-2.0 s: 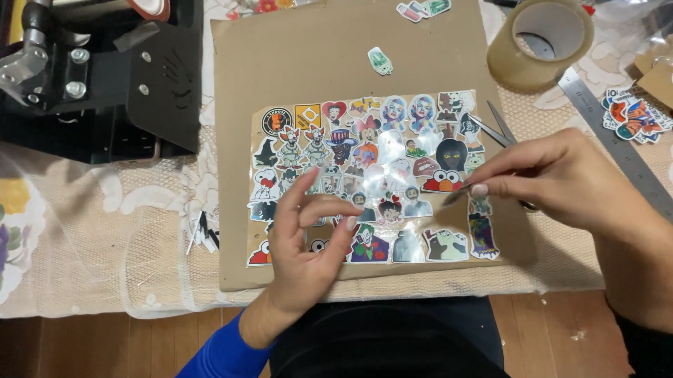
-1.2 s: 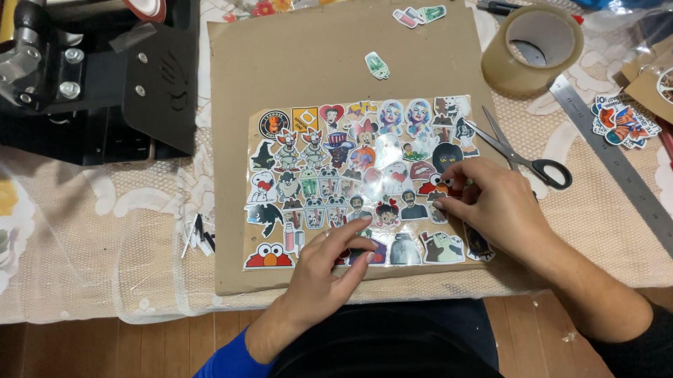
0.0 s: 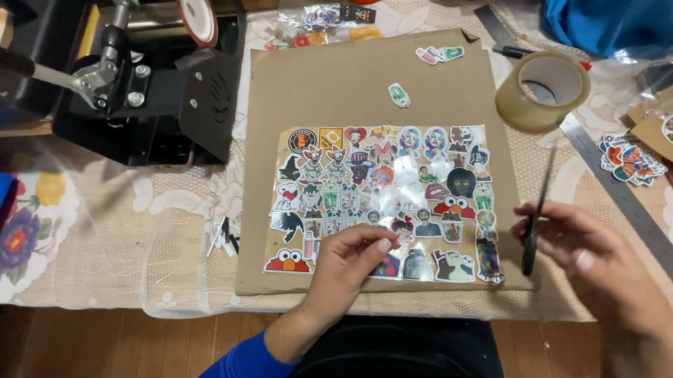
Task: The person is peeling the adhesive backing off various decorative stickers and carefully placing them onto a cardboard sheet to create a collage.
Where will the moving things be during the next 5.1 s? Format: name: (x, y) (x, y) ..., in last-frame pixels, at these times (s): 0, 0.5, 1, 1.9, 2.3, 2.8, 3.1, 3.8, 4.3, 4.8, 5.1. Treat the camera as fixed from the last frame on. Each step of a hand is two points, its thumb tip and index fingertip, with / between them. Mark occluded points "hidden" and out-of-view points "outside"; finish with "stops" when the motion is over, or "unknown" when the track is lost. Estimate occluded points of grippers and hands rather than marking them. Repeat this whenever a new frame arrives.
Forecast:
black-handled scissors: (536, 215) (465, 253) (458, 244) (432, 281) (430, 270) (425, 241) (452, 225) (509, 196) (542, 179) stops
green drink cup sticker: (400, 96) (400, 96) (400, 96) (400, 96) (400, 96) (400, 96) (400, 96) (400, 96) (384, 101) (411, 222) (420, 237)
left hand: (389, 244)/(397, 236) (411, 261)/(416, 254) (403, 255)/(371, 195) (411, 236)/(415, 229) (411, 233)/(415, 230) (416, 233)/(412, 222) (401, 228)/(399, 218) (325, 191)/(314, 168) (216, 199)/(156, 185) (360, 273)/(350, 286) (392, 282)/(386, 291)
right hand: (578, 260)/(535, 210) (424, 266)/(435, 260) (423, 261)/(436, 263) (401, 314)/(423, 292) (400, 298)/(422, 285) (417, 255)/(433, 240) (445, 245)/(463, 216) (395, 111)/(410, 92) (392, 100)/(388, 94) (446, 249)/(426, 238) (460, 273)/(440, 259)

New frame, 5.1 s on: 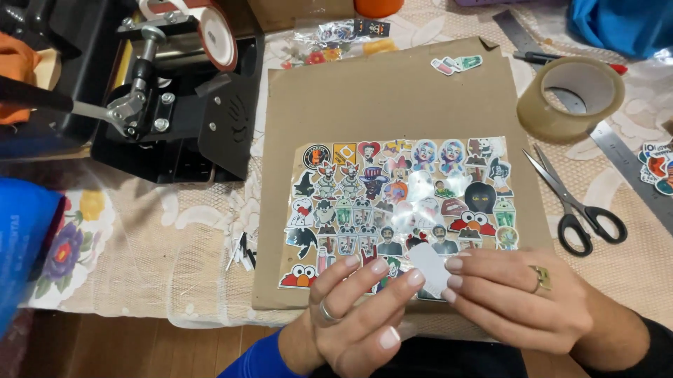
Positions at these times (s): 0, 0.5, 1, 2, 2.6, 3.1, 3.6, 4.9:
green drink cup sticker: (429, 268) (436, 261) (440, 260) (499, 253) (493, 256) stops
left hand: (400, 315)/(390, 329) (404, 336)/(412, 319) (411, 294)/(359, 241) (475, 312)/(474, 250) (488, 333)/(484, 251) (415, 262)/(417, 259) (333, 254)/(338, 244) (368, 180)/(371, 164)
right hand: (473, 306)/(453, 290) (479, 315)/(450, 292) (471, 311)/(453, 291) (504, 251)/(506, 227) (490, 253)/(501, 222) (511, 229)/(514, 229) (439, 70)/(447, 58) (445, 199)/(445, 192)

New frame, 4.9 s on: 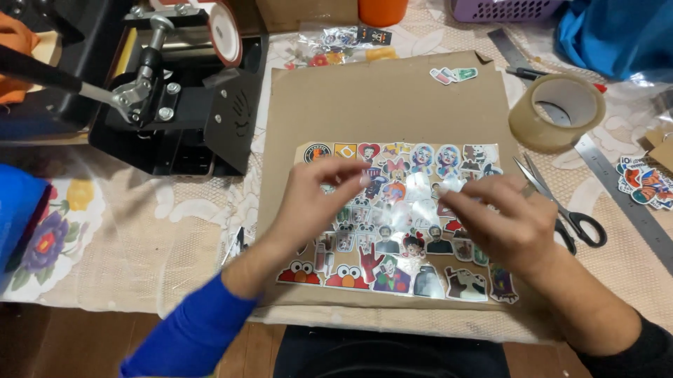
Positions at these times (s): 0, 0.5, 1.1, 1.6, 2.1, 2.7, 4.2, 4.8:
pink lip gloss sticker: (443, 76) (418, 91) (377, 116) (410, 256) (403, 264) (361, 251) (365, 222) (364, 223)
left hand: (368, 179)/(371, 164) (434, 84)/(430, 92) (368, 119)/(365, 109) (399, 264)/(414, 237) (389, 275)/(405, 246) (353, 248)/(370, 209) (313, 256)/(309, 249) (330, 260)/(324, 247)
right hand: (441, 200)/(442, 192) (508, 154)/(519, 138) (510, 157)/(521, 145) (418, 308)/(429, 280) (397, 295)/(410, 276) (401, 251)/(386, 242) (375, 216)/(376, 206) (376, 218)/(370, 211)

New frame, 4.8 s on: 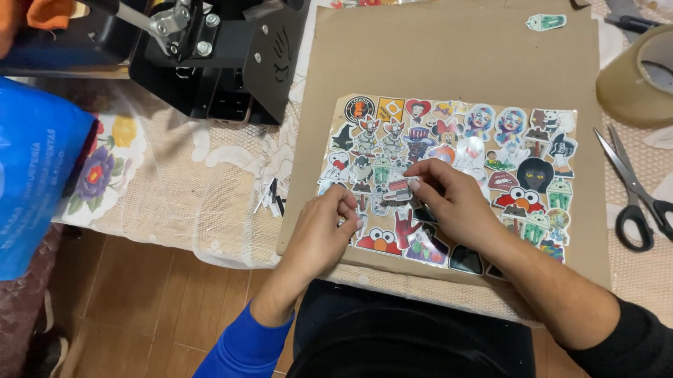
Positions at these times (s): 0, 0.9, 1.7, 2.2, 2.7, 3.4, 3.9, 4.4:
pink lip gloss sticker: (400, 189) (386, 205) (383, 205) (384, 205) (383, 207) (382, 218) (374, 221) (377, 221)
pink lip gloss sticker: (360, 223) (358, 223) (354, 220) (341, 217) (346, 218) (320, 209) (338, 220) (350, 224)
left hand: (359, 224)/(354, 210) (354, 219)/(355, 215) (351, 217)/(351, 218) (334, 217)/(340, 204) (345, 218)/(341, 211) (324, 207)/(315, 202) (337, 217)/(328, 210) (345, 217)/(348, 200)
right hand: (413, 186)/(408, 177) (399, 199)/(401, 200) (398, 200)/(400, 202) (399, 201)/(401, 203) (399, 201)/(400, 203) (397, 227)/(395, 218) (386, 226)/(397, 212) (391, 230)/(397, 218)

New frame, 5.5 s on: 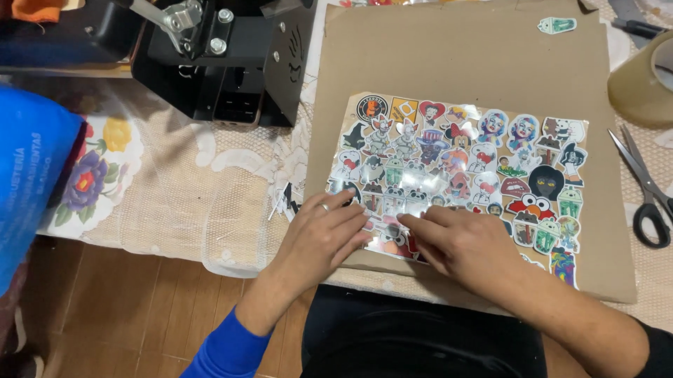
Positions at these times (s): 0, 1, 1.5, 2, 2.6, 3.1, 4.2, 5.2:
left hand: (373, 236)/(370, 220) (378, 232)/(381, 227) (381, 232)/(379, 232) (385, 232)/(381, 230) (386, 232)/(384, 229) (384, 232)/(384, 229) (381, 232)/(392, 226) (400, 310)/(400, 242)
right hand: (417, 235)/(406, 225) (408, 257)/(410, 240) (402, 255)/(400, 237) (400, 250)/(404, 234) (403, 247)/(404, 236) (400, 246)/(405, 234) (407, 242)/(408, 228) (473, 254)/(482, 230)

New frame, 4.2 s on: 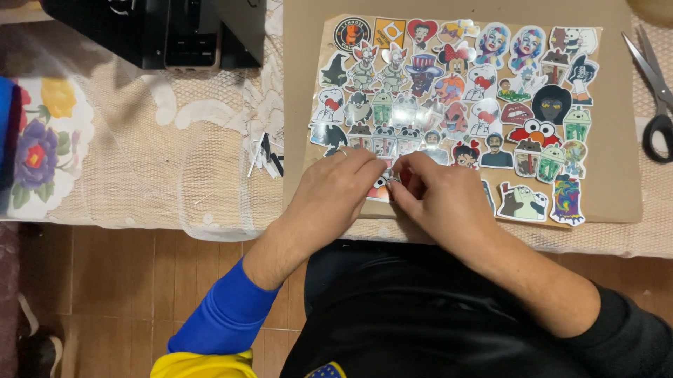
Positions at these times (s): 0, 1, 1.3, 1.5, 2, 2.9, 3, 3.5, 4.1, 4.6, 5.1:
left hand: (369, 178)/(381, 171) (394, 257)/(391, 187) (395, 260)/(389, 183) (394, 260)/(388, 183) (441, 170)/(432, 109) (408, 163)/(395, 130) (307, 122)/(304, 132) outside outside (309, 8)/(292, 15) outside
right hand: (397, 186)/(398, 171) (469, 191)/(479, 165) (465, 216)/(481, 160) (459, 226)/(477, 159) (439, 161)/(467, 97) (437, 162)/(465, 97) (437, 160)/(465, 95) (442, 162)/(469, 97) (443, 163)/(469, 97) (477, 141)/(521, 71) outside

